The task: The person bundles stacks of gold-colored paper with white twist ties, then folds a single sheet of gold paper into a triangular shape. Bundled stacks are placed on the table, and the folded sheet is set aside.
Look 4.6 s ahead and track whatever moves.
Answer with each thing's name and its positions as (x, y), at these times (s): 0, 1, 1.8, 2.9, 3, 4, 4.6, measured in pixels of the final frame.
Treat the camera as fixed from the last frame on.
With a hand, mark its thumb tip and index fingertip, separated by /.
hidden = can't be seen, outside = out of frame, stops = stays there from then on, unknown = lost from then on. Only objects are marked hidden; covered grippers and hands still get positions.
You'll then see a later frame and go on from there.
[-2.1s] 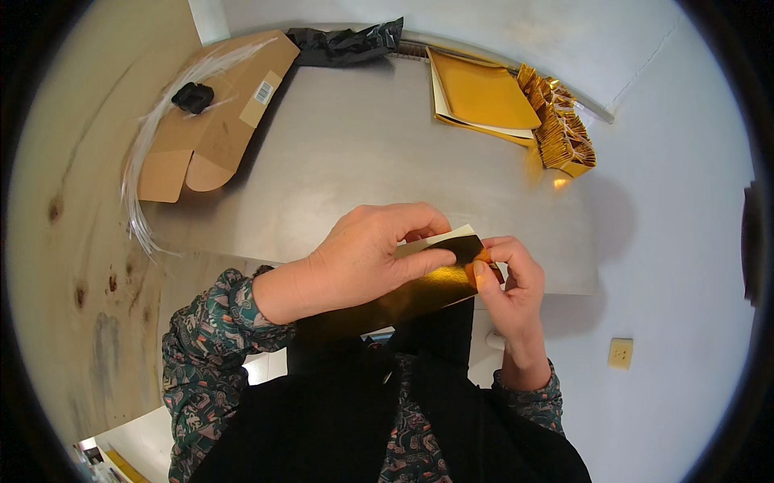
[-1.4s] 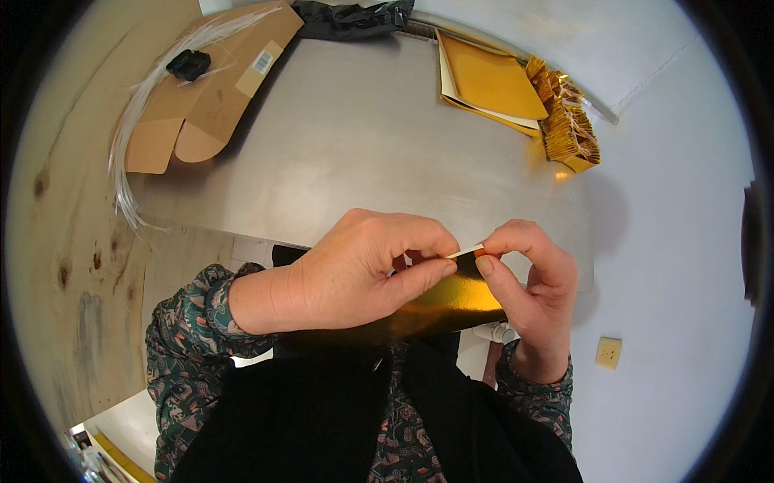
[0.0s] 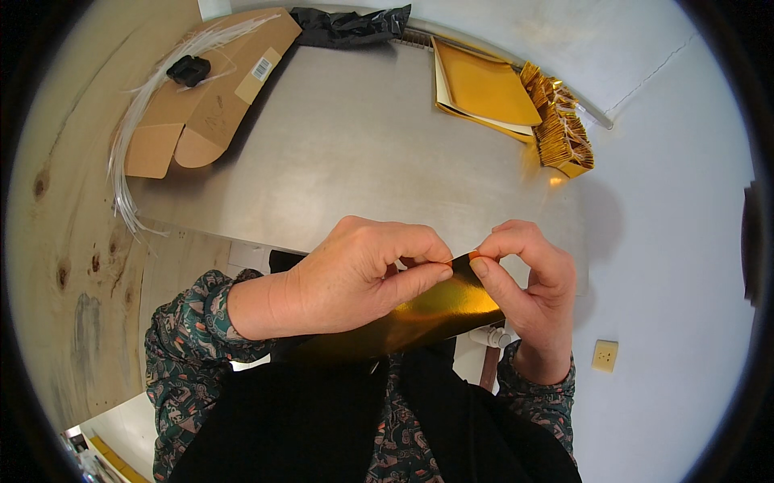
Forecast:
gold foil paper sheet: (409, 318) (461, 256) (456, 252) (412, 226) (414, 225) (420, 217) (409, 202)
left hand: (442, 274)/(438, 270) (337, 237)/(340, 228) (327, 227)/(331, 220) (296, 200)/(292, 204) (296, 198)/(292, 201) (304, 195)/(300, 196) (319, 183)/(312, 175)
right hand: (473, 262)/(480, 259) (603, 249)/(599, 240) (609, 251)/(601, 240) (530, 208)/(529, 207) (526, 205)/(525, 205) (518, 194)/(516, 197) (487, 180)/(487, 187)

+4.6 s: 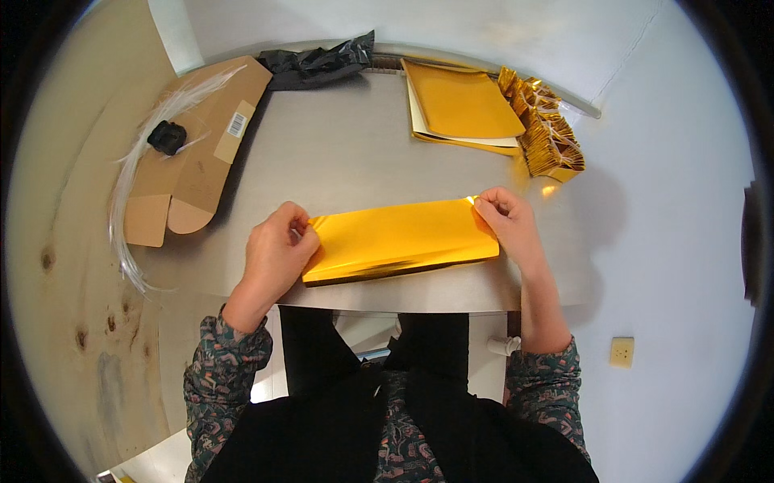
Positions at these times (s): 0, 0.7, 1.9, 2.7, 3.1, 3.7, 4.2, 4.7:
left hand: (309, 232)/(302, 226) (349, 244)/(387, 232) (433, 253)/(454, 229) (444, 258)/(453, 225) (444, 271)/(461, 219) (444, 271)/(461, 208) (448, 272)/(452, 204) (447, 268)/(447, 202)
right hand: (475, 203)/(477, 210) (471, 211)/(479, 207) (464, 208)/(474, 204) (436, 245)/(446, 218) (436, 290)/(451, 237) (496, 251)/(500, 215) (445, 219)/(450, 177) (429, 224)/(441, 177)

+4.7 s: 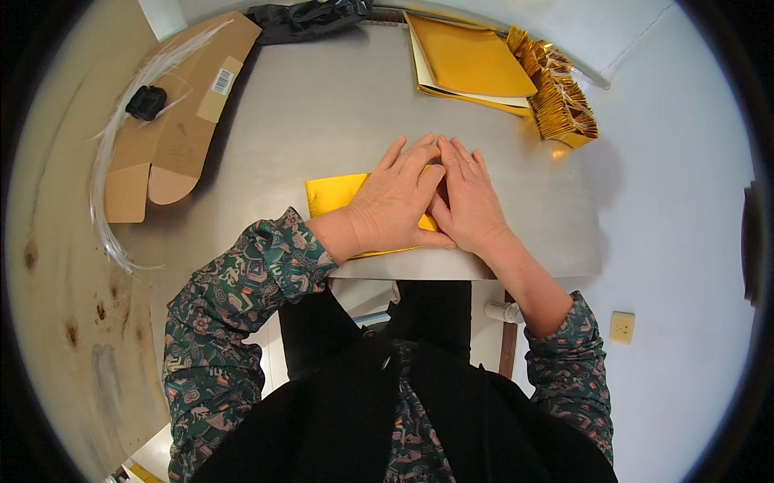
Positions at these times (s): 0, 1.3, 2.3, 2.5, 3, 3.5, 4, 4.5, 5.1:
gold foil paper sheet: (398, 211) (416, 194) (411, 201) (409, 204) (404, 208) (406, 209) (408, 242) (433, 205) (426, 209)
left hand: (447, 238)/(449, 167) (367, 246)/(338, 152) (420, 284)/(435, 233) (392, 294)/(406, 241) (326, 304)/(330, 259) (337, 282)/(351, 234) (334, 270)/(344, 251) (356, 184)/(359, 166) (371, 247)/(373, 190)
right hand: (429, 190)/(443, 139) (442, 178)/(452, 140) (449, 176)/(446, 144) (448, 177)/(444, 145) (445, 177)/(442, 145) (442, 195)/(441, 158) (479, 278)/(465, 234) (497, 192)/(496, 183) (505, 197)/(511, 171)

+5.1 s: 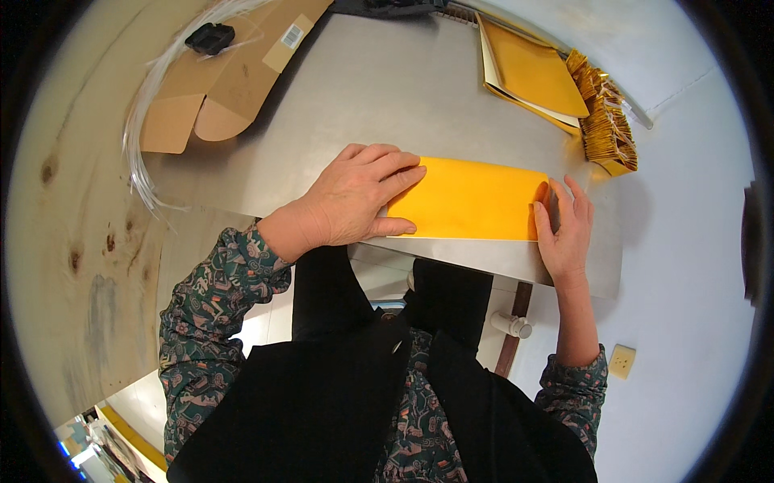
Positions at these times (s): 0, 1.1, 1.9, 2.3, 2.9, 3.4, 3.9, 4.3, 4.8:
left hand: (405, 226)/(419, 170) (389, 232)/(399, 174) (412, 250)/(410, 195) (381, 246)/(389, 212) (373, 240)/(386, 209) (374, 245)/(395, 212) (376, 251)/(399, 214) (379, 259)/(397, 216) (381, 257)/(396, 213)
right hand: (543, 207)/(555, 183) (451, 207)/(479, 168) (429, 283)/(434, 237) (434, 273)/(437, 248) (459, 238)/(462, 236) (464, 214)/(469, 215) (470, 213)/(472, 219) (471, 221)/(475, 223) (474, 224)/(477, 227)

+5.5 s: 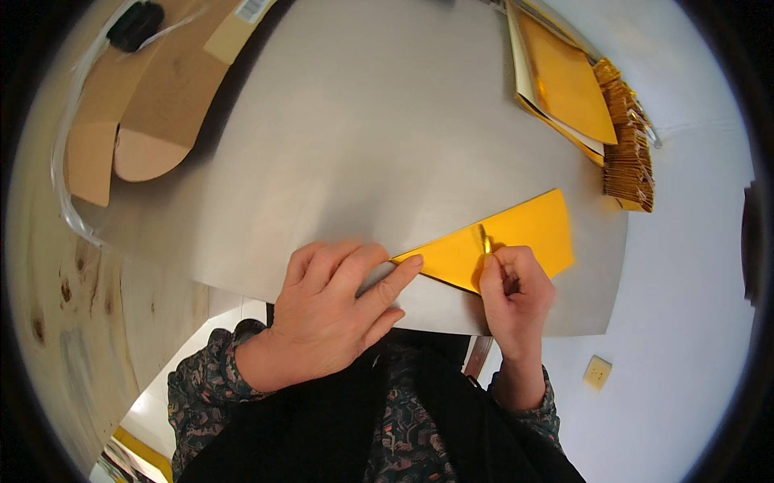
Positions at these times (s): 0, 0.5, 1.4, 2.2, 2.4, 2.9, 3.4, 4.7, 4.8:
gold foil paper sheet: (493, 245) (497, 243) (497, 242) (496, 254) (496, 249) (501, 250) (498, 252) (504, 216) (501, 197)
left hand: (390, 313)/(411, 265) (384, 311)/(409, 261) (383, 309)/(405, 260) (384, 294)/(409, 248) (380, 293)/(405, 247) (399, 304)/(425, 254) (400, 318)/(434, 268) (396, 323)/(418, 274) (430, 325)/(456, 283)
right hand: (488, 261)/(493, 265) (483, 263)/(494, 270) (482, 256)/(492, 269) (419, 296)/(421, 260) (442, 312)/(444, 277) (484, 337)/(485, 300) (468, 322)/(461, 283) (472, 286)/(489, 273) (483, 243)/(502, 246)

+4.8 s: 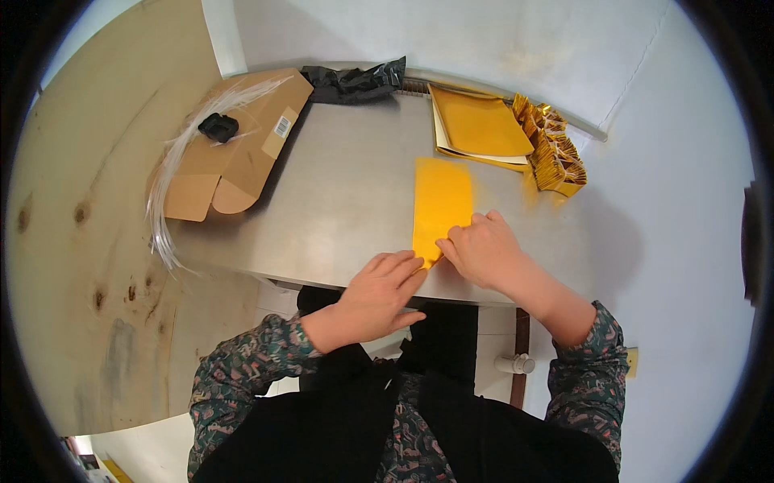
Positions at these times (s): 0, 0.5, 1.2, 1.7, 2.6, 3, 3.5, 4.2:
gold foil paper sheet: (441, 210) (418, 224) (420, 243) (429, 252) (426, 239) stops
left hand: (419, 314)/(426, 272) (507, 335)/(511, 309) (408, 315)/(425, 283) (393, 307)/(395, 280) (377, 304)/(384, 273) (381, 305)/(392, 270) stops
right hand: (443, 246)/(462, 249) (432, 239)/(438, 216) (447, 258)/(446, 245) (449, 279)/(444, 258) (437, 264)/(443, 262) (436, 255)/(447, 255) (438, 254)/(450, 251) (441, 254)/(454, 253)

